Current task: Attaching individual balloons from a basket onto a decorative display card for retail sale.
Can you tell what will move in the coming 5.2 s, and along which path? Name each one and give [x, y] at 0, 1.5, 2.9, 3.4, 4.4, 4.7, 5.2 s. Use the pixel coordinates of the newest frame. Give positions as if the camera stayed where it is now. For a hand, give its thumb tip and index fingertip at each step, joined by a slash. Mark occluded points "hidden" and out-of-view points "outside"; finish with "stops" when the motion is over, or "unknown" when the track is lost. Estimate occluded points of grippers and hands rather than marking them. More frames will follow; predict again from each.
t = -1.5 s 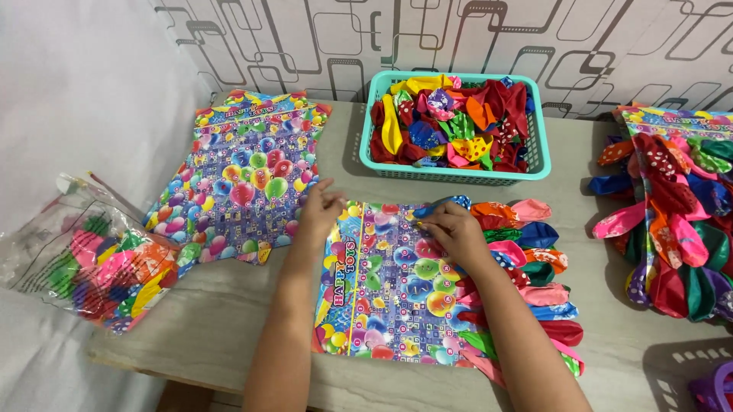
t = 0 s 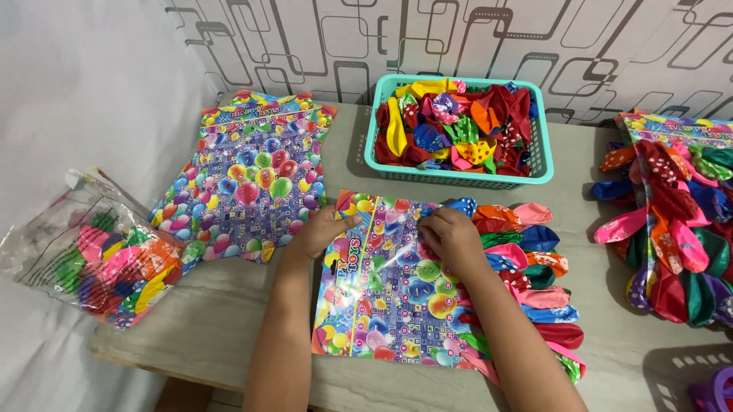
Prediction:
Happy Toys display card being filled with balloons: [395, 280] [406, 272] stops
pink balloon: hidden [491, 191] [436, 244] [447, 261] [431, 236] hidden hidden
left hand: [364, 215]/[366, 219] [363, 200]/[366, 179] [427, 233]/[431, 213] [428, 238]/[428, 220] [414, 235]/[406, 195] [419, 239]/[413, 200] [420, 237]/[420, 201]
right hand: [421, 228]/[420, 224] [507, 185]/[515, 169] [444, 235]/[440, 226] [432, 234]/[433, 226] [428, 242]/[429, 242] [432, 237]/[432, 237] [430, 236]/[429, 236]

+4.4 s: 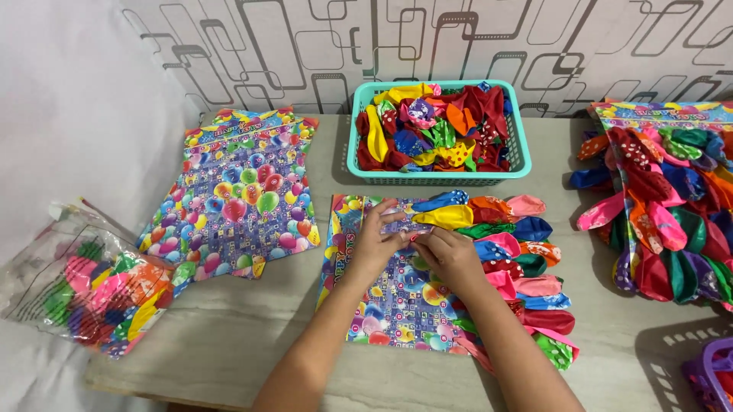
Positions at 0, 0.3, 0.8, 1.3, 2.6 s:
left hand: [402, 237]/[391, 199] [408, 240]/[399, 203] [407, 238]/[405, 204] [391, 230]/[396, 204] [338, 293]/[341, 275]
right hand: [416, 243]/[417, 243] [420, 237]/[420, 238] [417, 237]/[416, 237] [424, 236]/[425, 235] [413, 345]/[412, 337]

